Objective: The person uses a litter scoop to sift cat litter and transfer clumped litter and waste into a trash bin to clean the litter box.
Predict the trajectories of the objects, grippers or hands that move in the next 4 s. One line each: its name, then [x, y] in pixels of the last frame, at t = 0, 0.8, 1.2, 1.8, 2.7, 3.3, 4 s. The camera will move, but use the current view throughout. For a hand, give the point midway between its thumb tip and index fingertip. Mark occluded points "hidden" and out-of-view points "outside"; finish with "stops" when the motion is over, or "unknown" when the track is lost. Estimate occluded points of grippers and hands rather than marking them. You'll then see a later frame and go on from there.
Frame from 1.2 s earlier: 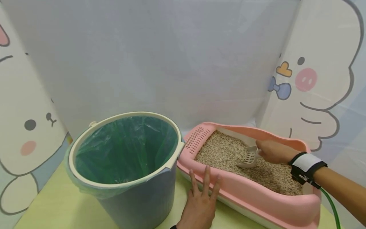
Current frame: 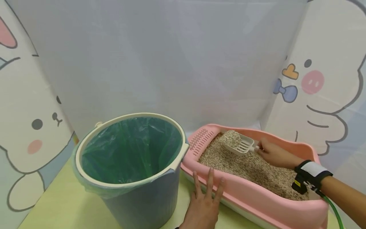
white slotted litter scoop: [245, 146] [245, 132] [246, 132] [248, 132] [246, 133] [242, 128] hidden
right hand: [259, 150] [262, 139] [263, 139] [264, 140] [263, 137] [260, 129] unknown

